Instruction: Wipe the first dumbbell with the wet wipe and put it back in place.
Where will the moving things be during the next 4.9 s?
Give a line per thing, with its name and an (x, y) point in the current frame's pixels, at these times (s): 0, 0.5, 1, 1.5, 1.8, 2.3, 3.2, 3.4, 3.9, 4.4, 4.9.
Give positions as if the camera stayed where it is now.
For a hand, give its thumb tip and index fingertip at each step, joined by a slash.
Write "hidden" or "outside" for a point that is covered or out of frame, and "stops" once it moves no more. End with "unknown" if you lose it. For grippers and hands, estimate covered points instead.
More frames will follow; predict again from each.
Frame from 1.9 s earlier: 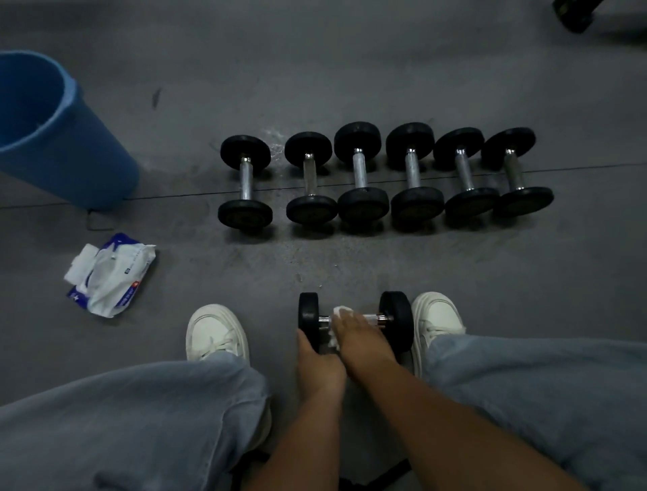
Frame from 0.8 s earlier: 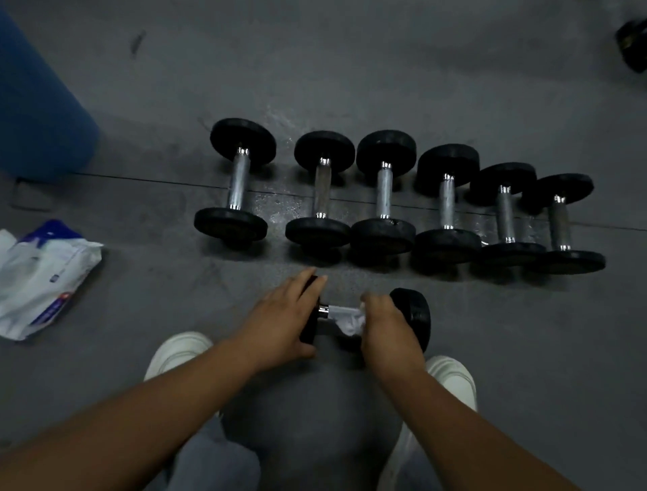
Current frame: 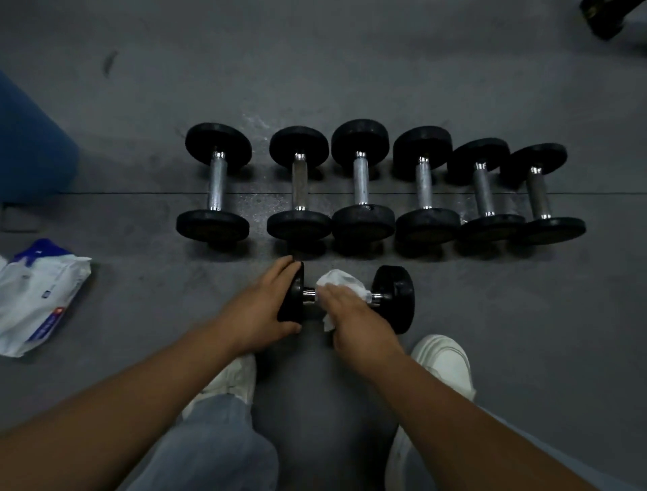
black dumbbell with thick heads marked 5: (346, 299) (340, 351) (341, 331) (351, 298) (354, 293) (348, 347) (351, 291) (353, 286) (346, 271) (344, 301) (343, 302)
white wet wipe: (342, 288) (335, 337) (333, 327) (335, 290) (333, 284) (327, 338) (329, 298) (340, 285) (330, 265) (336, 303) (329, 306)
left hand: (301, 327)/(298, 258) (293, 389)/(298, 312) (301, 359)/(300, 285) (294, 326)/(314, 251) (293, 338)/(311, 269) (295, 386)/(312, 306) (298, 326)/(316, 253) (301, 319)/(314, 259) (314, 331)/(297, 252) (298, 338)/(296, 274) (307, 347)/(291, 267)
right hand: (338, 321)/(325, 279) (319, 357)/(318, 337) (336, 337)/(341, 315) (352, 303)/(351, 274) (345, 303)/(338, 273) (336, 353)/(326, 330) (339, 298)/(333, 282) (365, 270)/(361, 272) (337, 301)/(314, 264) (343, 316)/(337, 300) (338, 319)/(325, 286)

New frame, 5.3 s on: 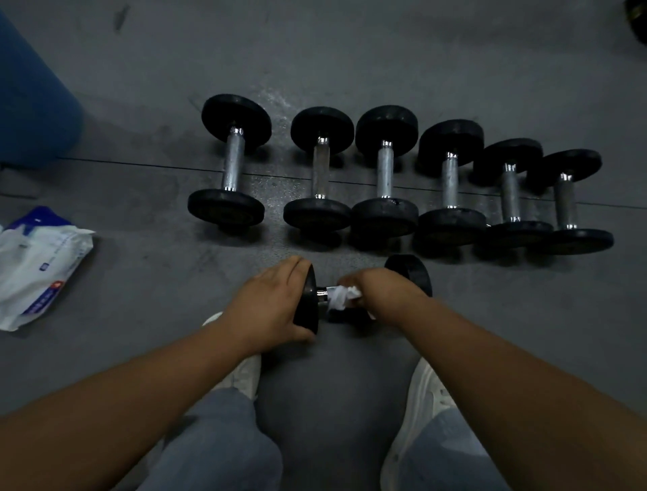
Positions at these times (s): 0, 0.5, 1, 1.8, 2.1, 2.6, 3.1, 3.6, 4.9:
black dumbbell with thick heads marked 5: (362, 294) (360, 279) (363, 298) (360, 284) (357, 325) (355, 371) (366, 338) (376, 314) (377, 275)
white wet wipe: (344, 297) (342, 281) (343, 302) (351, 272) (346, 322) (335, 358) (336, 316) (349, 301) (361, 252)
left hand: (316, 339)/(308, 260) (315, 312)/(305, 252) (308, 365)/(298, 282) (324, 317)/(309, 244) (310, 369)/(304, 282) (305, 416)/(313, 330) (309, 371)/(322, 280) (333, 326)/(322, 277) (326, 311)/(335, 230)
right hand: (349, 309)/(346, 300) (345, 286)/(344, 283) (352, 307)/(347, 302) (337, 309)/(351, 265) (348, 348)/(357, 302) (340, 385)/(343, 340) (348, 334)/(341, 291) (365, 316)/(360, 289) (354, 285)/(359, 252)

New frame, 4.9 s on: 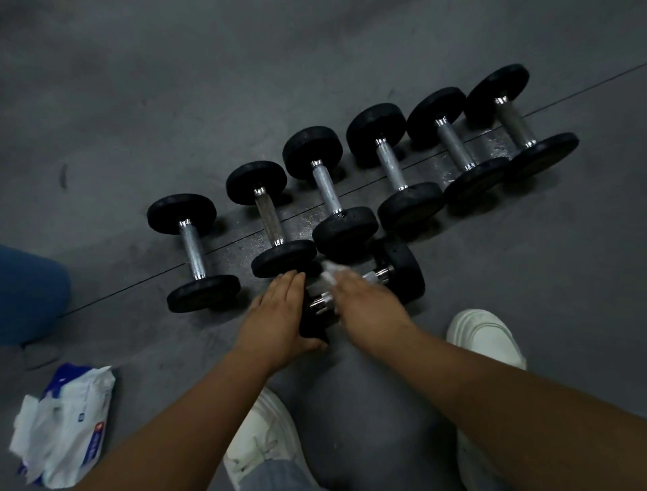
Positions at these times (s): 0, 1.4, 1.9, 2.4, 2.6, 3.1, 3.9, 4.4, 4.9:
black dumbbell with thick heads marked 5: (357, 288) (375, 327) (387, 354) (384, 351) (388, 366) (368, 312) (366, 304) (365, 303) (370, 313)
white wet wipe: (334, 273) (359, 328) (370, 336) (371, 347) (370, 377) (358, 320) (347, 307) (344, 313) (342, 320)
left hand: (326, 343)/(301, 266) (347, 395)/(311, 311) (364, 427)/(329, 331) (343, 415)/(333, 333) (353, 438)/(334, 352) (337, 366)/(312, 291) (334, 355)/(308, 278) (333, 352)/(308, 277) (342, 376)/(316, 304)
right hand: (341, 307)/(333, 274) (375, 334)/(362, 297) (383, 339)/(371, 324) (377, 358)/(366, 323) (378, 433)/(360, 374) (361, 319)/(368, 286) (360, 323)/(345, 301) (335, 324)/(326, 307) (351, 321)/(348, 315)

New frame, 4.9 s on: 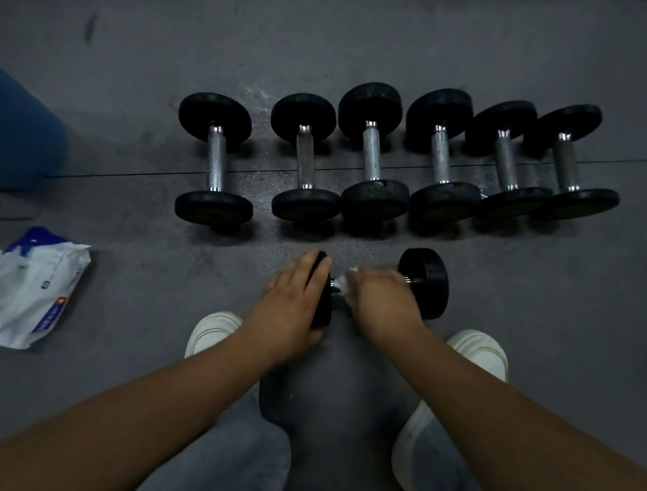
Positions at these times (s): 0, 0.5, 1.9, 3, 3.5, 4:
black dumbbell with thick heads marked 5: (376, 285) (376, 325) (376, 285) (376, 309) (374, 297) (376, 306)
white wet wipe: (344, 283) (371, 326) (358, 279) (366, 299) (380, 289) (361, 301)
left hand: (327, 334)/(327, 259) (330, 373)/(333, 294) (332, 317)/(329, 238) (335, 348)/(336, 275) (332, 322)/(330, 251) (337, 352)/(330, 268)
right hand: (353, 287)/(350, 281) (385, 322)/(375, 315) (360, 289)/(351, 276) (362, 312)/(359, 296) (377, 299)/(373, 275) (362, 313)/(364, 292)

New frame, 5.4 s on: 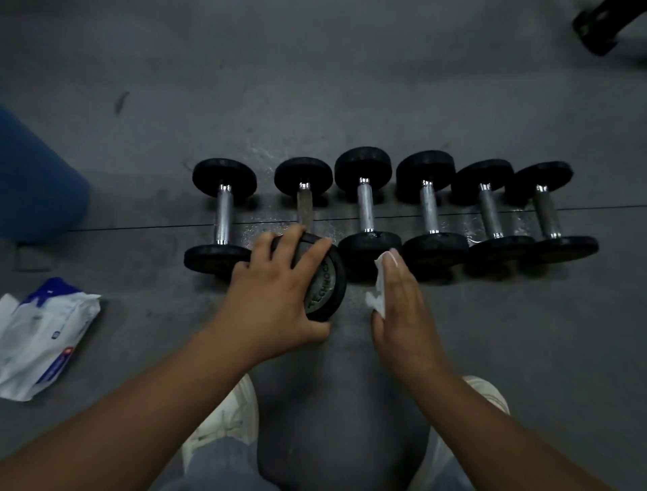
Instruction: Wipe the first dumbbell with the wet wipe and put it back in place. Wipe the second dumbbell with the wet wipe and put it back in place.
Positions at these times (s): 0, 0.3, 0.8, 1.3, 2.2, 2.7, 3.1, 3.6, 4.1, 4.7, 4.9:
black dumbbell with thick heads marked 5: (308, 278) (305, 281) (232, 301) (40, 244) (96, 210) stops
black dumbbell with thin heads and chrome handle: (223, 216) (223, 216) (223, 216) (223, 216) (219, 219) (210, 210) (293, 335) (302, 360) (303, 347) stops
white wet wipe: (378, 286) (373, 266) (296, 254) (132, 165) (228, 199) (217, 202) (291, 359) (308, 366) (275, 334) (271, 369) (272, 376)
left hand: (331, 327)/(325, 237) (329, 334)/(340, 224) (236, 350)/(246, 241) (39, 265)/(8, 160) (213, 250)/(168, 240) (210, 258)/(152, 228) (239, 401)/(234, 307) (259, 410)/(250, 319) (258, 388)/(242, 304) (259, 394)/(245, 305) (258, 394)/(247, 306)
right hand: (378, 304)/(387, 256) (384, 303)/(382, 239) (299, 276)/(296, 215) (180, 224)/(131, 157) (219, 203)/(229, 210) (192, 199)/(200, 213) (282, 326)/(274, 332) (289, 368)/(299, 373) (272, 395)/(272, 351) (271, 352)/(272, 342) (273, 353)/(269, 345)

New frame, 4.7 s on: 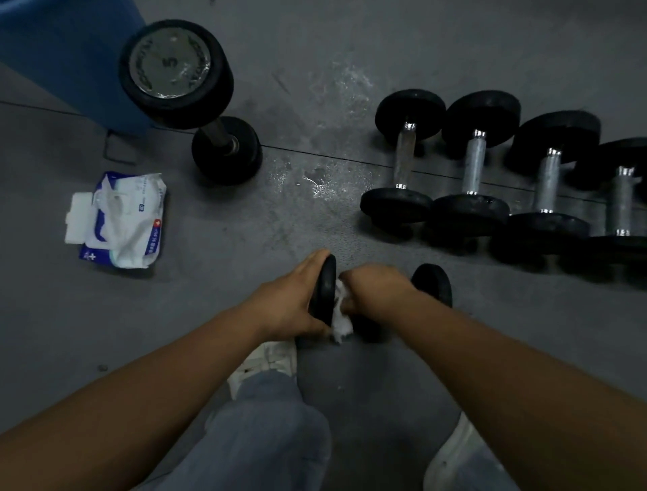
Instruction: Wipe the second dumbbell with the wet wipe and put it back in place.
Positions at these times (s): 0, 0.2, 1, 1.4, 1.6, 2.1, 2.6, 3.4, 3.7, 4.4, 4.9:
black dumbbell with thin heads and chrome handle: (380, 294) (381, 296) (381, 293) (382, 297) (384, 294) (384, 296) (386, 293) (387, 295) (386, 294) (380, 293) (385, 307)
white wet wipe: (341, 312) (341, 319) (342, 299) (340, 301) (340, 287) (340, 295) (333, 285) (333, 290) (334, 289) (329, 360) (337, 312)
left hand: (331, 333)/(330, 244) (330, 333)/(331, 245) (330, 330)/(332, 243) (328, 333)/(335, 246) (327, 329)/(335, 246) (327, 324)/(329, 257) (335, 310)/(332, 239) (336, 315)/(336, 244) (334, 318)/(335, 248) (326, 324)/(332, 244) (335, 327)/(326, 261)
right hand: (345, 297)/(344, 286) (346, 298)/(341, 289) (338, 298)/(342, 279) (342, 303)/(340, 285) (346, 295)/(341, 277) (348, 305)/(342, 287) (340, 289)/(339, 276) (342, 296)/(339, 284) (343, 295)/(341, 269) (336, 336)/(333, 333) (328, 289)/(325, 305)

